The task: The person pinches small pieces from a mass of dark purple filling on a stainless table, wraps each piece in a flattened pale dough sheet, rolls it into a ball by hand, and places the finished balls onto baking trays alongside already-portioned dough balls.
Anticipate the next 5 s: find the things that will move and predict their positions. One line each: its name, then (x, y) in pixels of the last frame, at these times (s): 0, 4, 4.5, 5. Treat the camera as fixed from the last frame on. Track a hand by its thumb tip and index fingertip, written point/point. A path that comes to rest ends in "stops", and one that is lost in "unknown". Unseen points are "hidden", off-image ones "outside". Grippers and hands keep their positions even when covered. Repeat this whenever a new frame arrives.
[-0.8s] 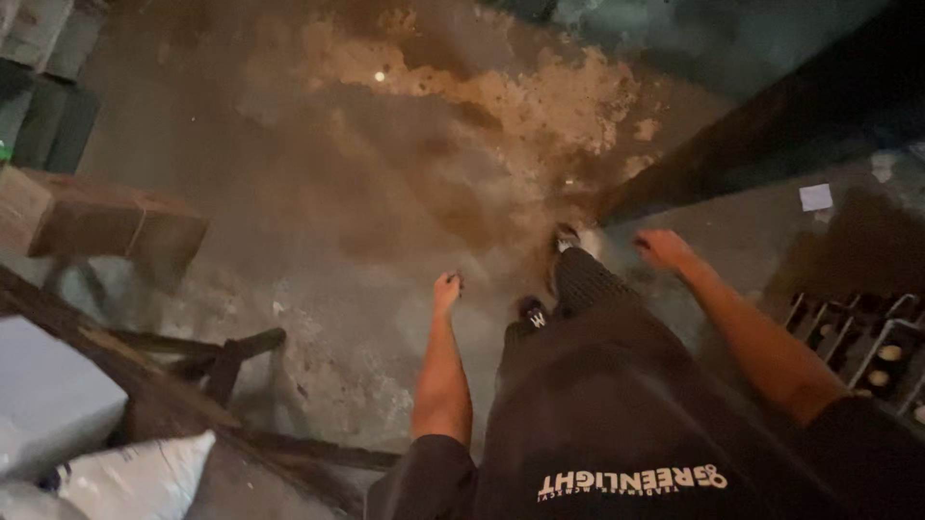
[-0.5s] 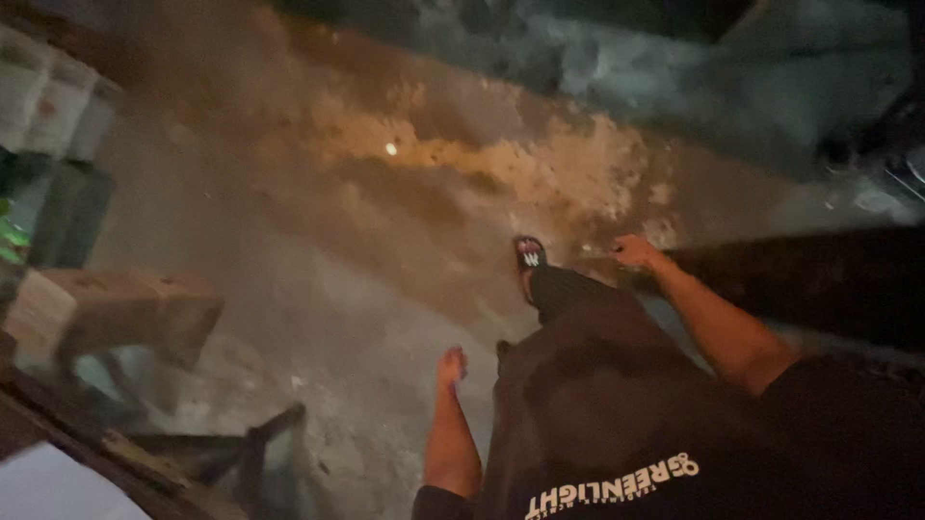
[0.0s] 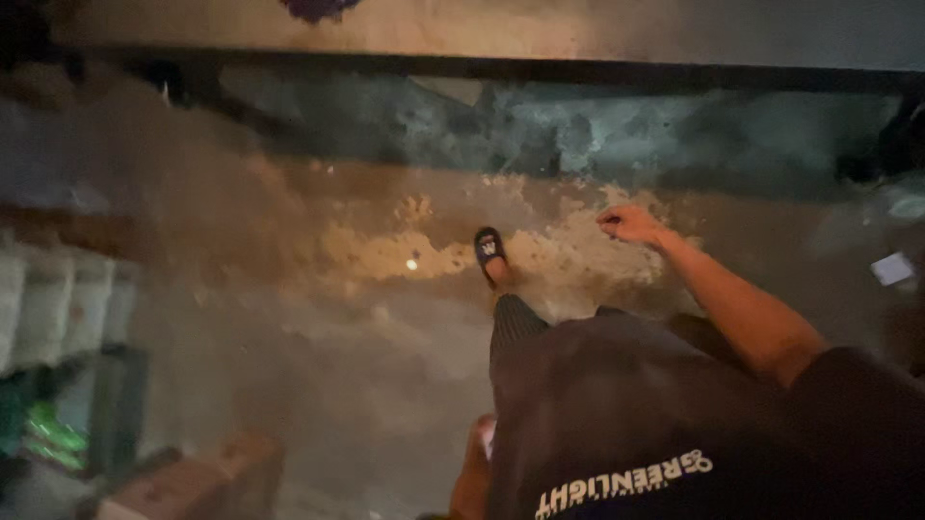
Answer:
left hand: (493, 394)/(503, 394) outside outside outside

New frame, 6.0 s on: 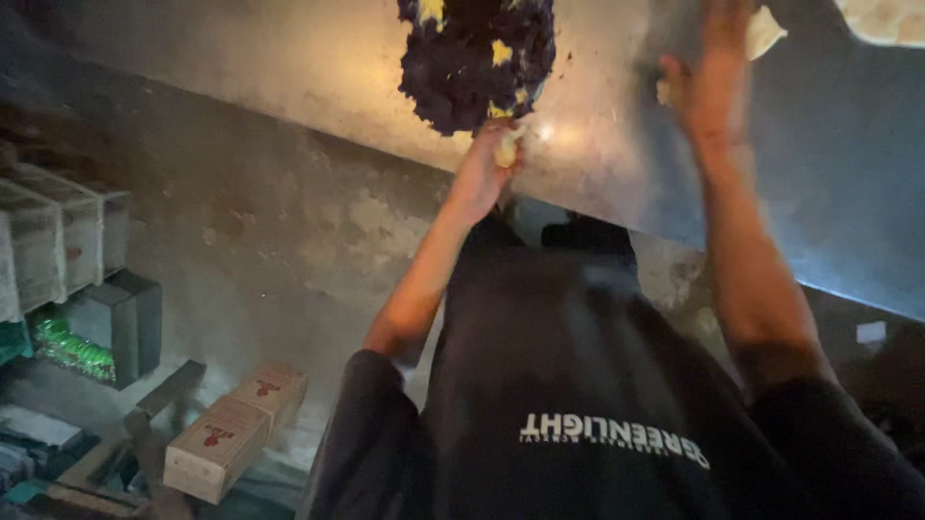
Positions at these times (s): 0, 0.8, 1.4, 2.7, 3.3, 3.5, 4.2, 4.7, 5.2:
small pale dough piece: (506, 147) (457, 153) (461, 118) (687, 99) (668, 147) (668, 146) (707, 148) hidden hidden
small pale dough piece: (763, 32) (763, 32) (763, 32) (763, 32) (741, 44) (736, 46) (719, 55) (632, 129) (515, 123)
left hand: (505, 132)/(515, 129) (439, 126)/(454, 143) (444, 111)/(458, 103) (682, 114)/(692, 84) (657, 151)/(664, 133) (669, 133)/(680, 125) (698, 67)/(733, 43) (601, 129)/(618, 113) (509, 109)/(518, 122)
right hand: (667, 61)/outside (547, 94)/(553, 50) (556, 67)/(553, 54) (698, 112)/(711, 97) (682, 145)/(687, 133) (677, 152)/(680, 140) (713, 166)/(709, 145) (719, 94)/(742, 58) (796, 33)/(823, 5)

